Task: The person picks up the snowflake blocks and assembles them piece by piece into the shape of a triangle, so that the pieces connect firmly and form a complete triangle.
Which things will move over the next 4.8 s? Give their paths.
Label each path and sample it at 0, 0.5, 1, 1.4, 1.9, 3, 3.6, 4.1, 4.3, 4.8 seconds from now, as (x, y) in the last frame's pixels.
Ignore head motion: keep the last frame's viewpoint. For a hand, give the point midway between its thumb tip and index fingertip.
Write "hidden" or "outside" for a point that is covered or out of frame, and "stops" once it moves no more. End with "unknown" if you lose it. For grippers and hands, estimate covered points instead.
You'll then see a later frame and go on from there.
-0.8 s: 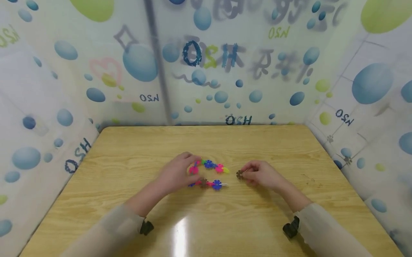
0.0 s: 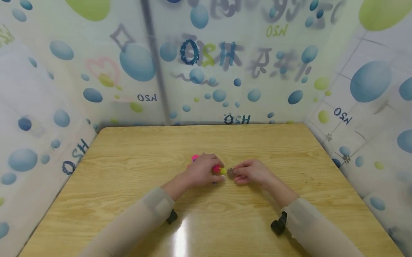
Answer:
multicolored snowflake block chain: (205, 171) (202, 176) (201, 176) stops
brown snowflake block: (230, 173) (230, 174) (226, 172) (226, 173) (224, 172) stops
left hand: (220, 173) (219, 170) (217, 170) (215, 170) stops

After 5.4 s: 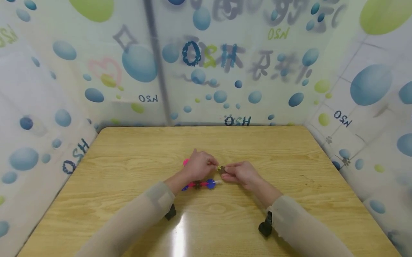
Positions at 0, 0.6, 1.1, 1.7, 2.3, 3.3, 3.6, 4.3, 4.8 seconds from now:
multicolored snowflake block chain: (198, 179) (195, 187) (211, 194) (217, 195) (220, 197) (222, 198) (223, 198) (224, 197) (219, 195)
brown snowflake block: (222, 170) (217, 165) (212, 167) (211, 168) (213, 171) stops
left hand: (215, 167) (208, 164) (205, 169) (207, 166) (209, 168) (211, 170) (211, 169) (212, 169) (207, 166)
right hand: (223, 168) (211, 184) (218, 174) (215, 174) (215, 174) (216, 176) (216, 175) (216, 174) (223, 176)

